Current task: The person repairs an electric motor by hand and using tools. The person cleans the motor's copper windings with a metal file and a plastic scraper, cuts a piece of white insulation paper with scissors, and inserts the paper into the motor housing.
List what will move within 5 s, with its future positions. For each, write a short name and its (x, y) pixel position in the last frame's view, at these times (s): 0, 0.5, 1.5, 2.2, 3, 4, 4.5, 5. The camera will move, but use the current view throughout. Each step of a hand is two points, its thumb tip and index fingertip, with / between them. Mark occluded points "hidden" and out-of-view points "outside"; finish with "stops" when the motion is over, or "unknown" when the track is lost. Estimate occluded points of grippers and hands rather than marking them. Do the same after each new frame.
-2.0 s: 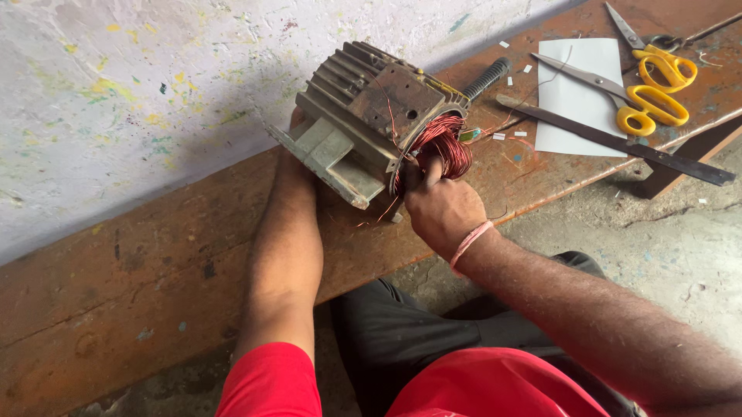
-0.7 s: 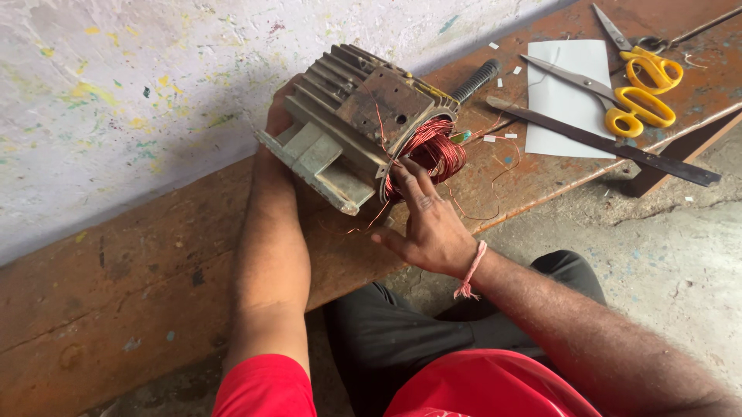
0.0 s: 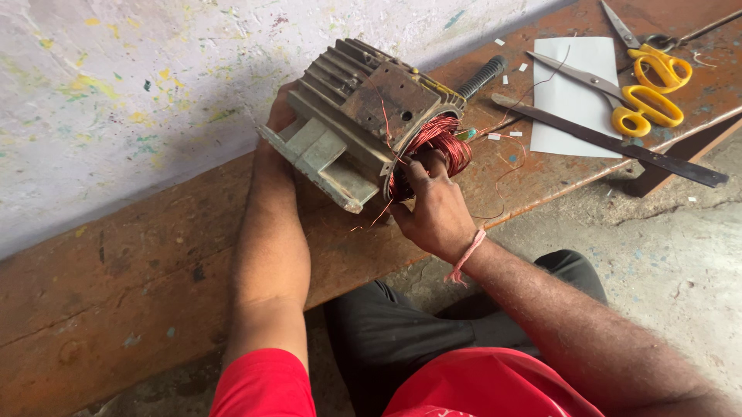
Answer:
left hand: (308, 87)/(326, 93) (305, 102)/(324, 85) (316, 89)/(323, 88) (295, 105)/(314, 89) (316, 88)/(321, 89) (309, 97)/(327, 93) (305, 96)/(325, 83) (319, 93)/(325, 95)
right hand: (393, 207)/(403, 162) (392, 214)/(405, 166) (422, 209)/(404, 165) (431, 208)/(401, 167) (403, 218)/(396, 168) (403, 218)/(392, 174) (402, 206)/(399, 172) (418, 210)/(397, 173)

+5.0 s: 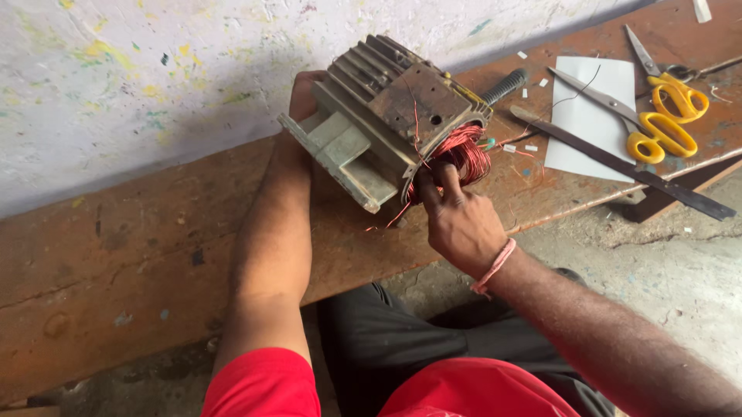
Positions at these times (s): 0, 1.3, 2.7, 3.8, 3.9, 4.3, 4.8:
finned electric motor with copper windings: (391, 120) (392, 122) (389, 118) (382, 124) (388, 129) (393, 137) (411, 137)
left hand: (343, 83)/(348, 86) (339, 98)/(357, 76) (338, 69)/(346, 64) (309, 78)/(337, 73) (246, 65)/(275, 63) (300, 94)/(297, 97) (490, 19)/(450, 22)
right hand: (438, 209)/(421, 169) (448, 197)/(432, 185) (419, 203)/(419, 172) (428, 238)/(430, 171) (445, 273)/(446, 210) (505, 192)/(528, 134) (515, 126)/(515, 103)

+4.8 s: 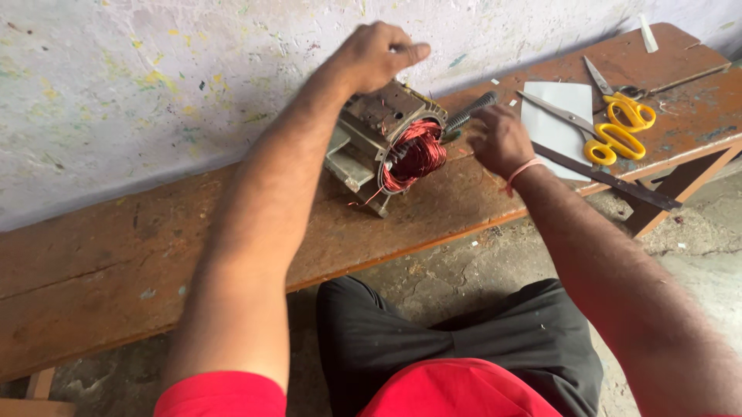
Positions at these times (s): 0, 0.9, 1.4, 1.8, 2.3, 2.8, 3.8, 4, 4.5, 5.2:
finned electric motor with copper windings: (380, 137) (371, 139) (360, 142) (355, 142) (382, 136) (403, 135) (361, 160) (355, 146) (398, 128) (405, 129)
hammer with black ribbed handle: (468, 114) (468, 114) (473, 108) (521, 106) (536, 97) stops
green-handled pliers: (452, 136) (452, 136) (436, 140) (451, 125) (501, 106) stops
white insulation paper sheet: (558, 127) (558, 127) (558, 127) (545, 118) stops
large yellow-handled scissors: (589, 129) (589, 129) (589, 129) (589, 134) (608, 117) stops
left hand: (429, 48)/(406, 53) (398, 73)/(383, 92) (376, 76)/(366, 89) (376, 76)/(361, 91) (415, 71)/(402, 80) (438, 93)/(418, 87) (312, 133)/(308, 129) (388, 186)/(352, 158) (542, 132)/(453, 105) (358, 96)/(357, 95)
right hand: (469, 134)/(469, 116) (456, 147)/(432, 92) (432, 160)/(429, 124) (467, 143)/(464, 121) (534, 67)/(539, 47) (522, 220)/(540, 191) (352, 126)/(375, 96) (403, 82)/(410, 53) (404, 52)/(425, 34) (442, 164)/(450, 136)

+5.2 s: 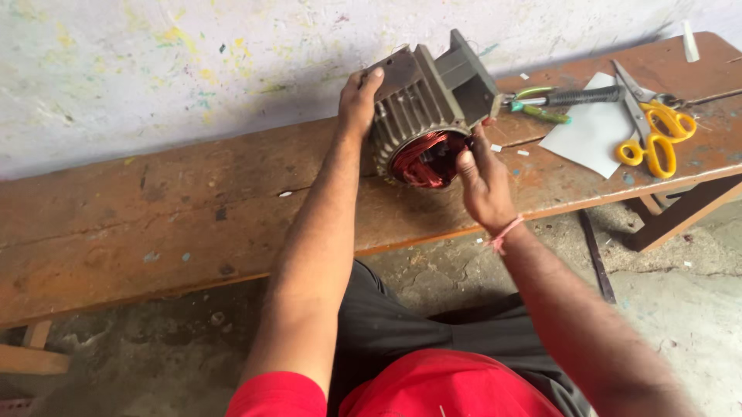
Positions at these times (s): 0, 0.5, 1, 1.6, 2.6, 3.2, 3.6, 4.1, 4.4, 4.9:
finned electric motor with copper windings: (429, 114) (429, 110) (415, 105) (413, 108) (415, 106) (427, 103) (431, 101) (438, 94) (436, 95) (428, 100)
long flat dark metal file: (596, 255) (596, 255) (596, 255) (596, 255) (596, 255) (596, 255) (600, 217) (616, 198) (602, 196) (593, 259)
left hand: (382, 73)/(380, 73) (363, 77)/(359, 84) (368, 64)/(370, 67) (388, 38)/(388, 43) (361, 31)/(362, 39) (406, 156)/(366, 107) stops
right hand: (466, 154)/(476, 126) (475, 136)/(472, 114) (457, 176)/(430, 149) (438, 189)/(427, 160) (417, 185)/(431, 161) (583, 288)/(614, 277) (561, 285)/(591, 270) (573, 281)/(601, 267) (563, 285)/(580, 272) (592, 292)/(602, 276)

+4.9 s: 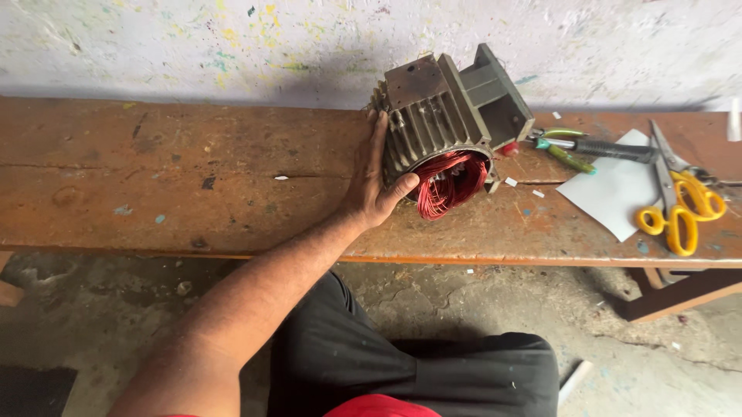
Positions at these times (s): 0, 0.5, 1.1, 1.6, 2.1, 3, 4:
finned electric motor with copper windings: (444, 125) (436, 139) (436, 139) (453, 137) (452, 132) (439, 132) (433, 141)
long flat dark metal file: (573, 385) hidden outside (507, 334) (505, 274) (487, 341) (508, 334)
left hand: (412, 180)/(379, 116) (485, 295)/(499, 307) (487, 227)/(486, 222) (460, 260)/(447, 208) (461, 218)/(447, 182) (475, 265)/(464, 245) (494, 235)/(441, 183)
right hand: (570, 360)/(583, 345) (537, 399)/(539, 372) (467, 373)/(507, 320) (458, 265)/(464, 245) (463, 217)/(457, 221) (467, 324)/(464, 327) (457, 268)/(479, 274)

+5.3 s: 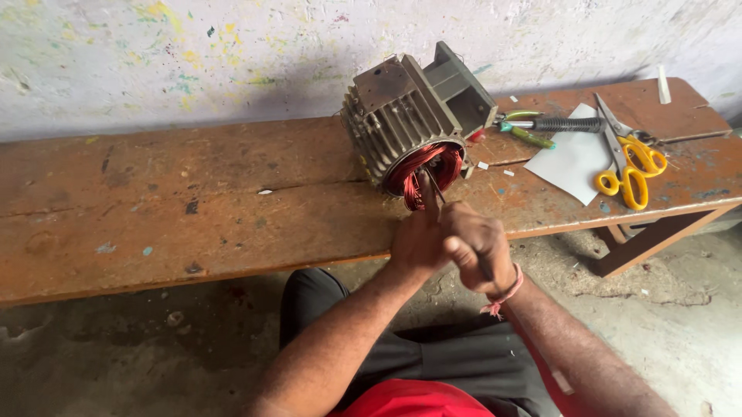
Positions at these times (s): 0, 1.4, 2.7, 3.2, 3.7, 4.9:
long flat dark metal file: (487, 269) (526, 255) (469, 213) (493, 276) (528, 258) (488, 270)
left hand: (463, 221)/(427, 183) (460, 224)/(422, 173) (465, 230)/(450, 222) (455, 225)/(420, 177) stops
right hand: (445, 246)/(459, 252) (471, 236)/(467, 216) (438, 171)/(433, 163) (457, 236)/(452, 226) (490, 212)/(487, 209) (454, 230)/(446, 212)

